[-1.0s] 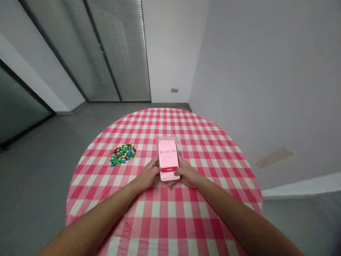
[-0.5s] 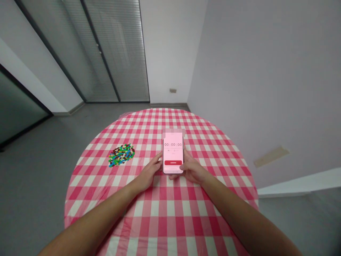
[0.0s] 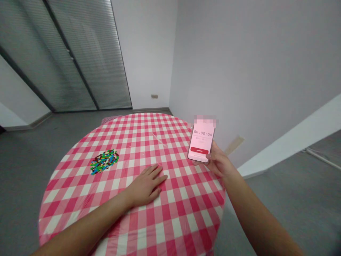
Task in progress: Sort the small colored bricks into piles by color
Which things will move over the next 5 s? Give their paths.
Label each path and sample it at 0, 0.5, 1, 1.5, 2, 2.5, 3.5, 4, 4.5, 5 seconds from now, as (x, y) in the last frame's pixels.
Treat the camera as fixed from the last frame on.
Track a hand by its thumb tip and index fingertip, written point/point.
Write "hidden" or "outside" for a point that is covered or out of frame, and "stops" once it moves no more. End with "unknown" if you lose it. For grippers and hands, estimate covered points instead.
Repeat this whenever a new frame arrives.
smartphone with pink timer screen: (202, 141) (292, 187) hidden hidden outside hidden outside outside hidden hidden
left hand: (160, 189)/(167, 177) (189, 236)/(192, 205) (219, 205)/(222, 188) (214, 197)/(215, 181) (212, 195)/(214, 181) (210, 195)/(212, 183) (211, 196)/(214, 184) (211, 198)/(214, 182) outside/(254, 250) (162, 197)/(165, 176)
right hand: (205, 157)/(202, 136) (301, 227)/(287, 177) unknown

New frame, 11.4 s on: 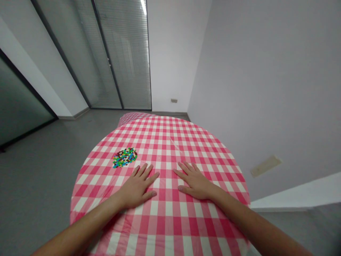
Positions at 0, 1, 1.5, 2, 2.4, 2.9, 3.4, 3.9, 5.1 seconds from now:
pile of small multicolored bricks: (125, 157) (129, 155) (136, 155) (157, 166) (163, 171) (161, 173) stops
right hand: (178, 188)/(173, 170) (189, 157)/(186, 157) (188, 157)/(187, 154) (189, 157)/(187, 154) (190, 156)/(188, 153) (190, 156)/(187, 153) (190, 155)/(188, 153) (191, 156)/(188, 153) (187, 160)/(185, 157)

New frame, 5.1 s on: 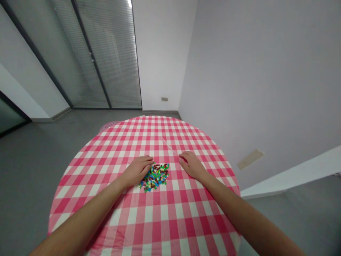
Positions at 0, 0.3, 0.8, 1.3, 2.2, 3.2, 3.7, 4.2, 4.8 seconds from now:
pile of small multicolored bricks: (155, 176) (155, 176) (155, 176) (155, 176) (155, 176) (155, 176) (153, 177) (150, 185) (149, 190)
small green brick: hidden hidden hidden (166, 167) (158, 158) (145, 153) (146, 151) stops
left hand: (151, 165)/(155, 163) (149, 167)/(156, 165) (147, 163)/(154, 161) (151, 160)/(154, 162) (155, 162)/(158, 157) (145, 153)/(143, 156) (147, 155)/(148, 155) (148, 156)/(149, 151) (149, 156)/(149, 151)
right hand: (180, 160)/(178, 157) (178, 160)/(177, 156) (166, 163)/(163, 164) (167, 169)/(164, 168) (160, 159)/(162, 159) (166, 156)/(164, 153) (154, 184)/(149, 164) (150, 198)/(141, 178) (151, 204)/(140, 187)

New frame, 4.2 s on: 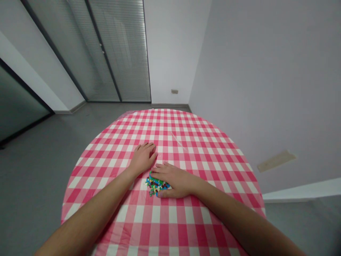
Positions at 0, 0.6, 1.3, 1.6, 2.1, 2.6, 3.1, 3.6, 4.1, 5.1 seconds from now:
small green brick: hidden hidden hidden hidden hidden (166, 175) (166, 174) (166, 176) (168, 160) (160, 158)
left hand: (156, 153)/(157, 146) (157, 153)/(158, 147) (157, 153)/(157, 146) (159, 154)/(157, 144) (159, 153)/(157, 144) (155, 152)/(157, 147) (156, 153)/(157, 149) (156, 152)/(158, 151) (158, 154)/(160, 155) (160, 158)/(164, 159)
right hand: (158, 199)/(149, 176) (158, 206)/(147, 187) (160, 179)/(152, 173) (168, 167)/(161, 167) (167, 178)/(162, 178) (169, 175)/(163, 176) (165, 179)/(165, 175) (166, 181)/(164, 178) (168, 161)/(167, 162) (173, 162)/(167, 162)

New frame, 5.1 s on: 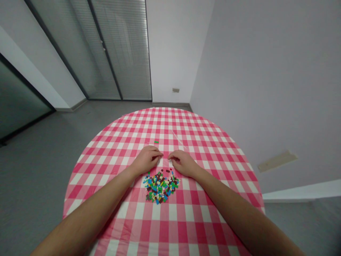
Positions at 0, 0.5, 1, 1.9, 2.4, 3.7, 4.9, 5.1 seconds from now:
small green brick: (161, 156) (154, 148) (155, 144) stops
small green brick: hidden hidden hidden hidden hidden (173, 184) (170, 175) (178, 155)
left hand: (161, 156)/(165, 157) (152, 148)/(155, 149) (154, 149)/(156, 148) (157, 150)/(156, 141) (156, 151)/(156, 146) (154, 153)/(156, 153) (155, 173)/(144, 174) (156, 173)/(145, 175)
right hand: (174, 161)/(167, 160) (173, 161)/(168, 161) (173, 160)/(167, 160) (173, 160)/(168, 160) (173, 161)/(168, 161) (180, 182)/(171, 184) (173, 176)/(169, 177) (179, 156)/(177, 156)

